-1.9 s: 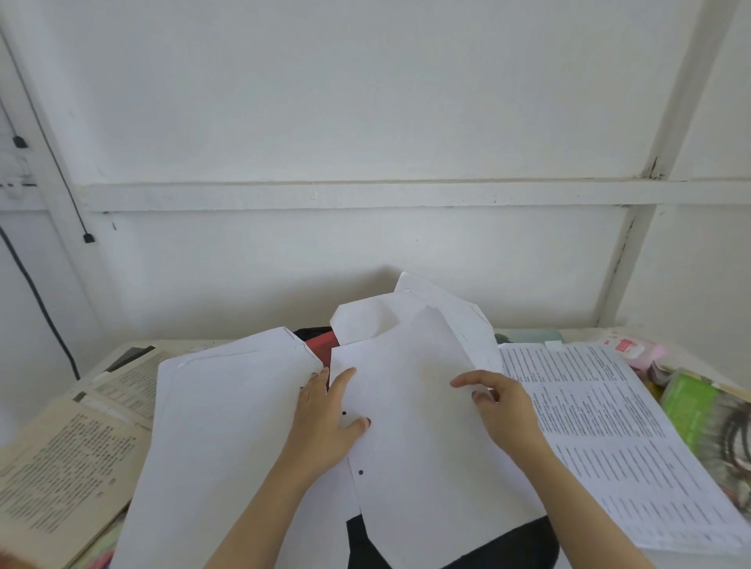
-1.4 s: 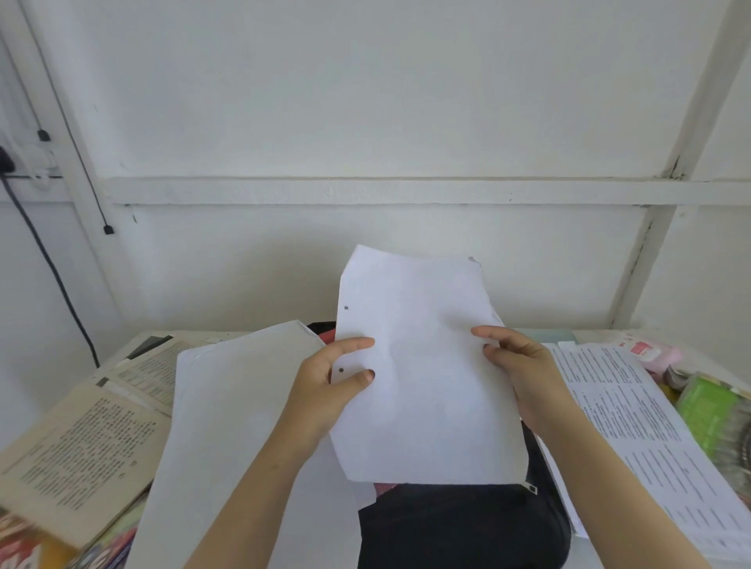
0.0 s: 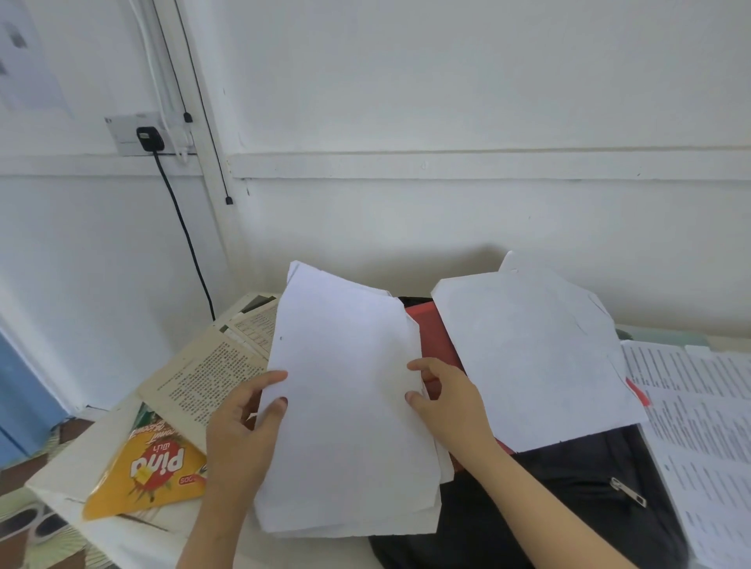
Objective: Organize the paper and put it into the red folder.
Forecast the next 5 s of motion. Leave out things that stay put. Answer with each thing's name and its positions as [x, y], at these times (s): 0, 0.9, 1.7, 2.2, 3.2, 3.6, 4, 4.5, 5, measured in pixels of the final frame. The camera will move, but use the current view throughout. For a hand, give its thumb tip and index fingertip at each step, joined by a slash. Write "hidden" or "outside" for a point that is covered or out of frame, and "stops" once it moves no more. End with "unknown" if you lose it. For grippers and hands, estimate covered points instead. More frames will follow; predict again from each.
blank white paper sheets: [346, 399] [428, 344] [480, 322] [537, 360] [550, 344] [580, 315] [566, 344] [571, 344] [589, 293]
left hand: [283, 399]/[288, 372] [369, 338]/[389, 307] [424, 363]/[447, 343] [509, 376]/[501, 343] [492, 341]/[502, 318] [526, 287]/[551, 274] [510, 311]/[529, 304] [514, 325]/[537, 311] [521, 308]/[540, 279]
right hand: [406, 387]/[406, 358] [500, 334]/[477, 305] [551, 362]/[521, 333] [588, 356]/[560, 333] [609, 340]/[588, 319] [644, 325]/[622, 304] [631, 354]/[617, 340] [647, 363]/[617, 335] [654, 325]/[639, 291]

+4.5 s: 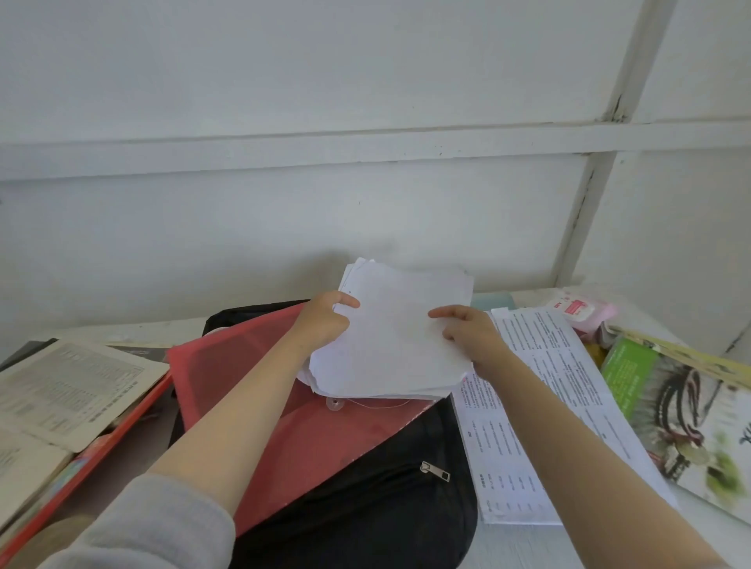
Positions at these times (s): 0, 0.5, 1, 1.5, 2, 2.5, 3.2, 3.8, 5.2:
blank white paper sheets: [393, 331] [383, 285] [315, 274] [283, 293] [288, 295] [306, 300] [300, 317] [413, 354] [465, 462]
red plastic folder: [305, 417] [305, 417] [305, 417] [305, 417] [305, 417] [305, 417] [305, 417] [305, 417] [300, 392]
left hand: [338, 322]/[361, 302] [324, 310]/[333, 278] [252, 314]/[266, 273] [229, 292]/[224, 277] [230, 283]/[229, 276] [261, 359]/[270, 354] [260, 382]/[269, 372] [293, 456]/[266, 386] [330, 485]/[325, 396]
right hand: [454, 336]/[428, 315] [443, 306]/[424, 276] [385, 309]/[358, 286] [346, 280]/[330, 259] [351, 280]/[332, 274] [350, 337]/[335, 326] [358, 358]/[334, 330] [448, 378]/[440, 351] [522, 487]/[504, 448]

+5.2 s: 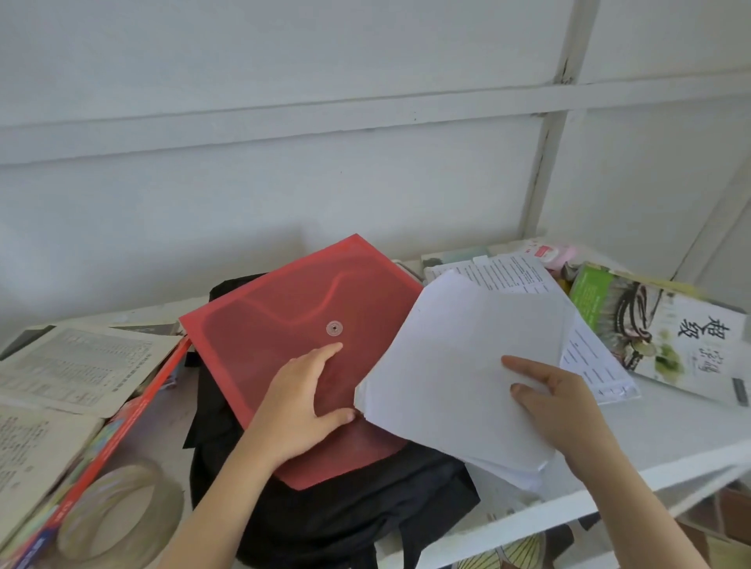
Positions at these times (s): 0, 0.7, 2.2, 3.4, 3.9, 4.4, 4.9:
blank white paper sheets: [469, 373] [468, 367] [449, 369] [408, 333] [382, 331] [362, 324] [350, 326]
red plastic folder: [311, 346] [314, 316] [307, 294] [308, 297] [305, 302] [320, 300] [324, 302]
left hand: [357, 407]/[342, 335] [345, 359]/[339, 317] [336, 361]/[338, 300] [342, 417]/[350, 299] [352, 419]/[356, 293] [352, 420]/[354, 281] [335, 430]/[349, 282]
right hand: [517, 383]/[500, 356] [521, 367]/[503, 339] [502, 359]/[485, 335] [459, 339]/[448, 312] [429, 318]/[424, 287] [390, 317]/[388, 291] [390, 323]/[384, 300]

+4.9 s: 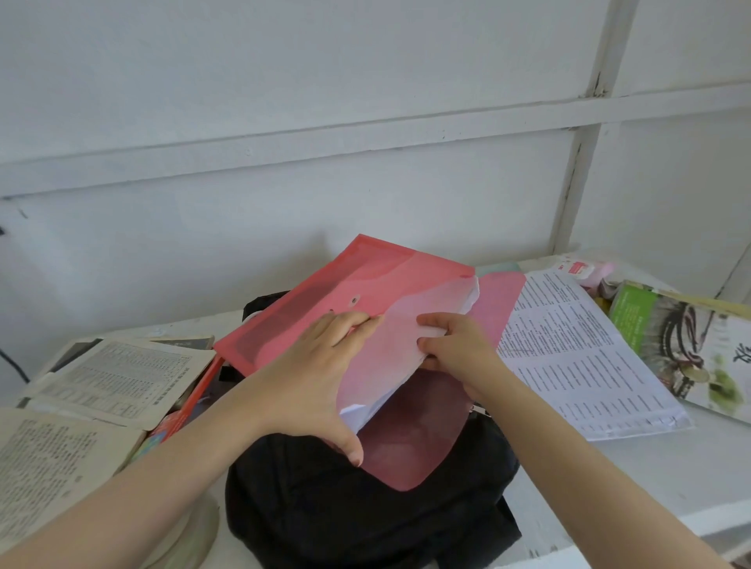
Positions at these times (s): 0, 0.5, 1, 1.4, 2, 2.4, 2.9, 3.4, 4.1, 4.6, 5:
blank white paper sheets: [381, 346] [373, 348] [341, 367] hidden hidden hidden hidden hidden hidden hidden hidden
red plastic folder: [358, 323] [367, 324] [337, 342] [335, 335] [333, 342] [333, 342] [333, 342] [333, 342] [340, 347] [352, 349] [367, 351]
stack of printed papers: [575, 358] [575, 358] [575, 358] [575, 358] [564, 348] [590, 312] [566, 286] [479, 309] [458, 298] [502, 290] [570, 327]
left hand: [370, 455]/[384, 304] [368, 459]/[388, 309] [315, 390]/[335, 383] [388, 332]/[389, 309] [446, 367]/[443, 345] [453, 352]/[454, 318] [446, 294]/[443, 267] [397, 335]/[418, 304] [308, 392]/[316, 345] [459, 384]/[453, 356] [454, 440]/[432, 374]
right hand: [422, 344]/[415, 319] [404, 337]/[400, 313] [409, 372]/[395, 359] [543, 338]/[536, 327] [604, 350]/[612, 324] [639, 316]/[620, 295] [610, 316]/[603, 286] [507, 335]/[489, 291] [512, 318]/[511, 272] [545, 313]/[549, 270] [597, 340]/[602, 294]

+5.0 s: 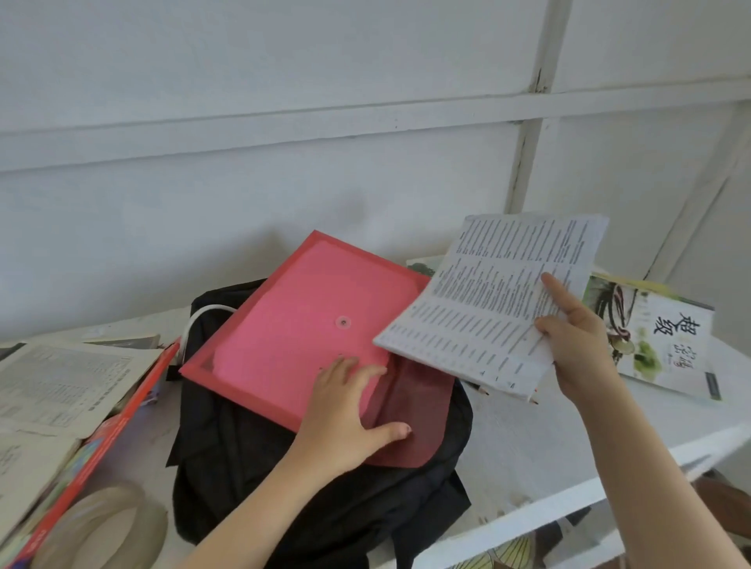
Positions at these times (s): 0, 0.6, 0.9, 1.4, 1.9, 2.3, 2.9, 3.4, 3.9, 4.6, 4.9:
red plastic folder: [323, 340] [319, 332] [318, 331] [314, 325] [311, 322] [310, 319] [301, 310] [315, 319] [309, 309] [306, 302] [305, 303]
stack of printed papers: [499, 299] [504, 336] [505, 352] [498, 362] [521, 346] [504, 368] [475, 347] [438, 322] [424, 316] [417, 319] [407, 331]
left hand: [408, 421]/[387, 359] [348, 391]/[379, 361] [330, 369]/[358, 350] [347, 376]/[344, 316] [368, 423]/[338, 306] [364, 419]/[329, 296] [377, 401]/[338, 287] [374, 427]/[354, 303] [365, 431]/[351, 306] [350, 412]/[341, 306] [359, 420]/[355, 307]
right hand: [537, 318]/[542, 275] [551, 348]/[553, 303] [553, 362]/[555, 319] [553, 377]/[543, 331] [564, 345]/[562, 305] [564, 354]/[534, 315] [528, 340]/[500, 303] [495, 326]/[474, 290] [481, 331]/[468, 293] [481, 333]/[474, 302] [459, 336]/[452, 305]

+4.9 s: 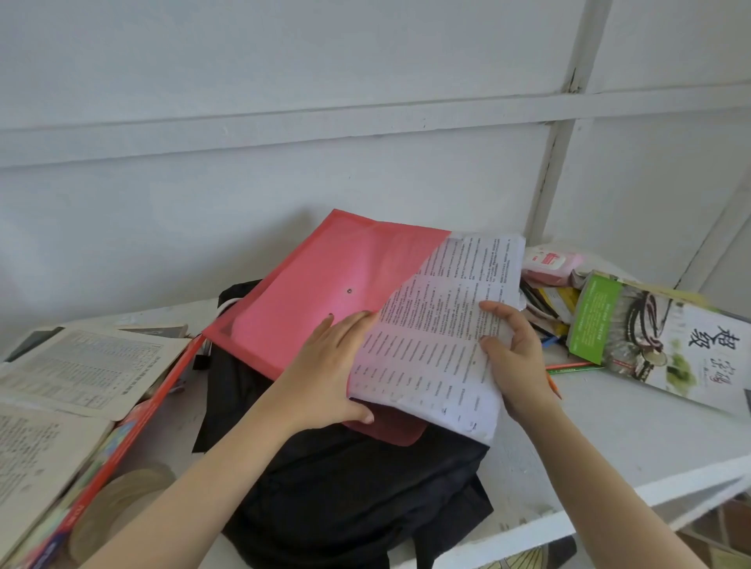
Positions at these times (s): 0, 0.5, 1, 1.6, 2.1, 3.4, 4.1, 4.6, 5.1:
red plastic folder: [331, 299] [344, 309] [348, 313] [348, 334] [341, 356] [330, 340] [325, 351] [326, 355] [327, 357]
stack of printed papers: [432, 331] [406, 339] [384, 337] [348, 329] [332, 339] [317, 345] stops
left hand: [381, 418]/[381, 306] [380, 429]/[383, 305] [384, 443]/[387, 309] [362, 450]/[371, 320] [336, 396]/[357, 392] [363, 400]/[358, 352] [346, 430]/[351, 367] [335, 404]/[330, 348] [340, 395]/[337, 351]
right hand: [484, 339]/[478, 307] [441, 327]/[446, 292] [423, 339]/[422, 299] [384, 340]/[381, 305] [458, 334]/[458, 324] [362, 335]/[369, 322] [353, 334]/[343, 340] [325, 337]/[304, 344] [335, 336]/[319, 337]

